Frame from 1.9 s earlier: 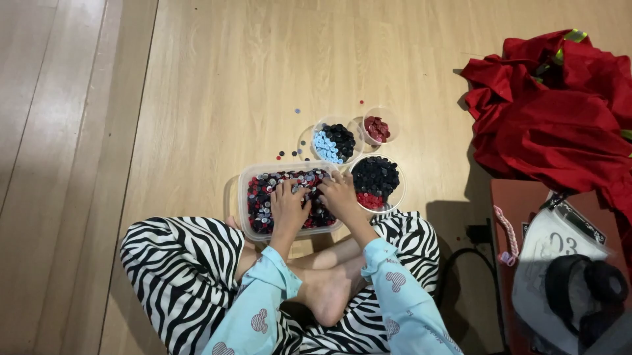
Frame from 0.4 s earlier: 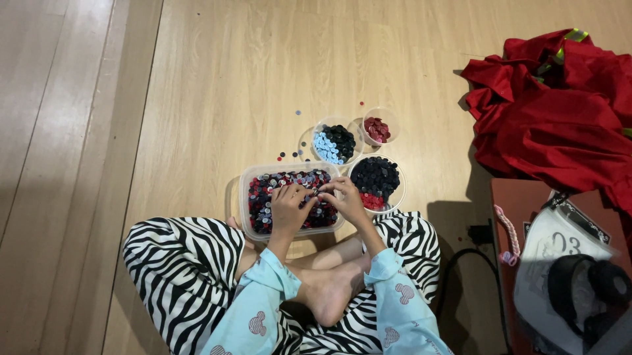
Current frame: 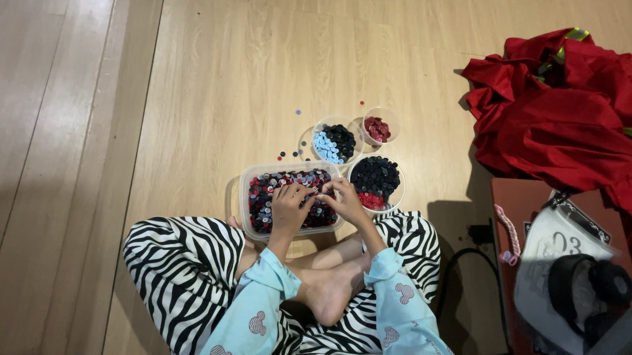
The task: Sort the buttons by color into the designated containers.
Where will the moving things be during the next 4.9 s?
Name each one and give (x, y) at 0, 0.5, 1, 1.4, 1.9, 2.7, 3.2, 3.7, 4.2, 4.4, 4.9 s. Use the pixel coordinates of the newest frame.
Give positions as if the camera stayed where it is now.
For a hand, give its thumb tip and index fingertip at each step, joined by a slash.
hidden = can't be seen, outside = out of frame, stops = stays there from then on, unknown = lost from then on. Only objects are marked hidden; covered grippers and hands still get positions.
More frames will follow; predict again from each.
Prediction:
small dark button: hidden hidden hidden (323, 188) (318, 196) (322, 192) (350, 172) (396, 170) hidden hidden hidden
left hand: (315, 195)/(312, 192) (314, 193)/(312, 189) (313, 193)/(314, 189) (310, 189)/(312, 195) (307, 189)/(310, 199) (309, 191)/(308, 190) (324, 219)/(324, 210) (329, 219)/(329, 213) (321, 192)/(320, 190) (319, 191)/(319, 188) (322, 196)/(327, 186)
right hand: (318, 198)/(321, 192) (319, 198)/(321, 192) (323, 194)/(326, 190) (322, 193)/(321, 188) (319, 195)/(321, 193) (322, 192)/(320, 187) (352, 174)/(351, 173) (393, 172)/(395, 172) (341, 184)/(342, 179) (325, 197)/(325, 183) (326, 194)/(326, 187)

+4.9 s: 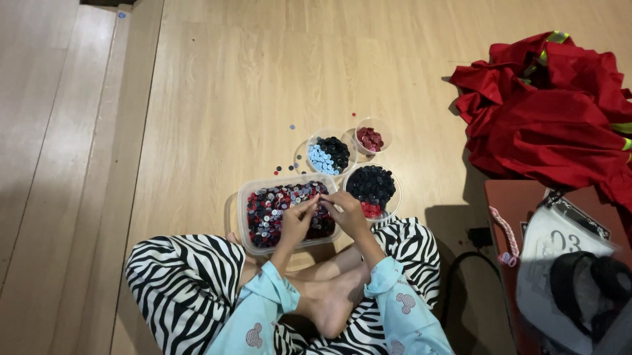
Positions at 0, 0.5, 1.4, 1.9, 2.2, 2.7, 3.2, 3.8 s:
small dark button: (320, 197) (391, 173) hidden hidden hidden hidden hidden hidden
small dark button: hidden hidden hidden hidden (320, 207) (319, 196) (314, 194) (317, 205)
left hand: (316, 206)/(320, 196) (321, 226)/(320, 216) (309, 218)/(312, 215) (315, 224)/(315, 217) (317, 214)/(318, 209) (315, 202)/(312, 194) (308, 199)/(305, 193) (316, 209)/(313, 201)
right hand: (319, 204)/(319, 197) (388, 177)/(395, 170) (328, 228)/(328, 214) (326, 222)/(327, 217) (323, 213)/(323, 208) (322, 200)/(321, 189) (318, 197)/(318, 188) (316, 209)/(314, 200)

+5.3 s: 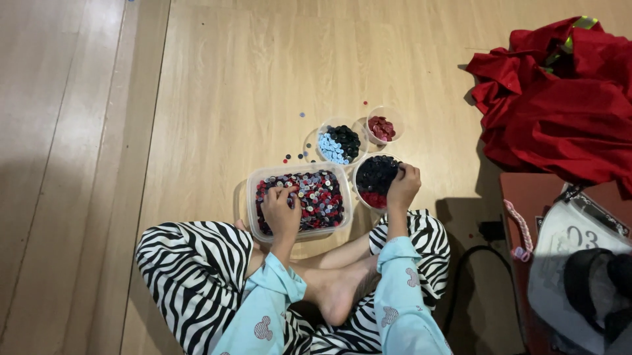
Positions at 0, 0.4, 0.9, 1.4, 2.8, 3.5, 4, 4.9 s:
small dark button: hidden hidden hidden hidden (315, 195) (393, 164) (399, 161) hidden
left hand: (294, 198)/(294, 191) (291, 201)/(295, 194) (284, 201)/(286, 194) (285, 201)/(287, 194) (313, 198)/(312, 197) (291, 189)/(290, 189) (291, 188)/(290, 189) (290, 201)/(293, 196)
right hand: (401, 171)/(401, 166) (391, 171)/(390, 162) (333, 195)/(332, 187) (329, 200)/(329, 191) (318, 197)/(318, 192) (391, 167)/(395, 165) (401, 165)/(402, 162) (315, 201)/(315, 195)

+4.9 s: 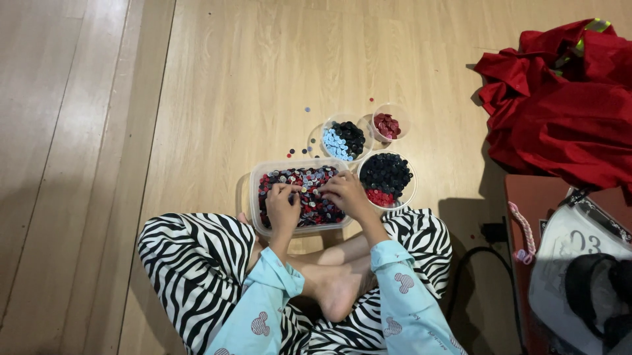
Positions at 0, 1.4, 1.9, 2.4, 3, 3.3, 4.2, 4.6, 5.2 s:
small dark button: (320, 192) (346, 169) (404, 162) hidden hidden hidden hidden hidden hidden
left hand: (296, 196)/(299, 191) (308, 206)/(304, 196) (295, 197)/(299, 195) (302, 190)/(299, 181) (298, 191)/(300, 180) (284, 197)/(289, 191) (309, 216)/(308, 212) stops
right hand: (322, 196)/(322, 190) (345, 170)/(344, 168) (401, 166)/(408, 160) (322, 189)/(319, 181) (326, 190)/(325, 184) (321, 212)/(319, 207) (323, 209)/(320, 208) (321, 211)/(320, 209) (315, 209)/(314, 205)

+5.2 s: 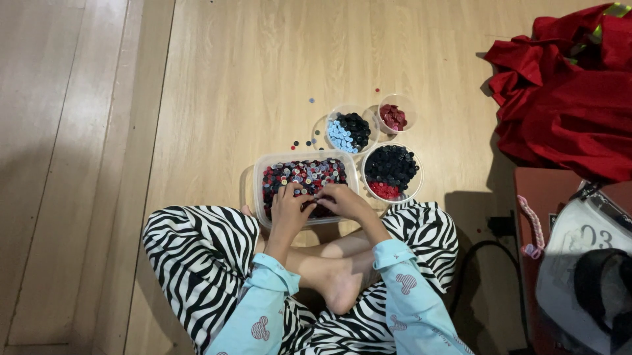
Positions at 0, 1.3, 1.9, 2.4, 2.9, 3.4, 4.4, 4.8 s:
small dark button: (315, 199) (319, 189) (417, 161) (419, 159) hidden hidden hidden hidden
left hand: (314, 205)/(310, 201) (313, 190)/(316, 190) (301, 186)/(299, 184) (290, 193)/(295, 186) (302, 195)/(301, 183) (306, 191)/(305, 189) (295, 184)/(294, 176) (306, 187)/(307, 174)
right hand: (318, 202)/(318, 199) (321, 191)/(320, 190) (418, 159)/(420, 160) (417, 164)/(424, 158) (345, 173)/(341, 170) (312, 193)/(314, 188) (314, 184)/(313, 185) (312, 185)/(310, 182)

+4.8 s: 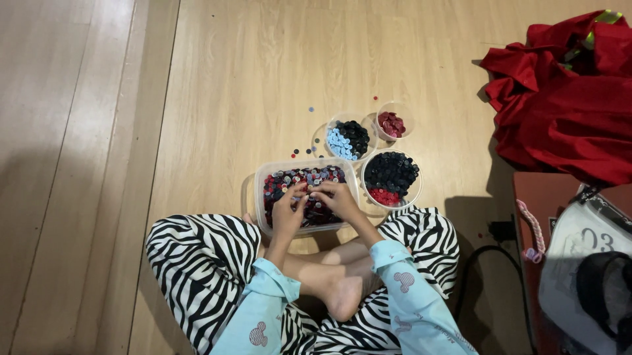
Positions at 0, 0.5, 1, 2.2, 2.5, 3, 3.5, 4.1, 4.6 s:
small dark button: (309, 191) (405, 163) hidden hidden hidden hidden hidden hidden hidden
small dark button: hidden hidden hidden (302, 199) (323, 180) (382, 164) (404, 167) (409, 167) hidden
left hand: (305, 197)/(306, 184) (302, 220)/(294, 211) (295, 212)/(296, 210) (297, 196)/(295, 193) (291, 196)/(288, 188) (313, 215)/(310, 209) (314, 208)/(314, 204) stops
right hand: (311, 194)/(309, 192) (403, 165)/(401, 163) (380, 163)/(388, 161) (301, 205)/(300, 198) (321, 185)/(319, 181) (381, 166)/(382, 163) (401, 171)/(404, 168) (408, 169)/(413, 164) (316, 211)/(317, 201)

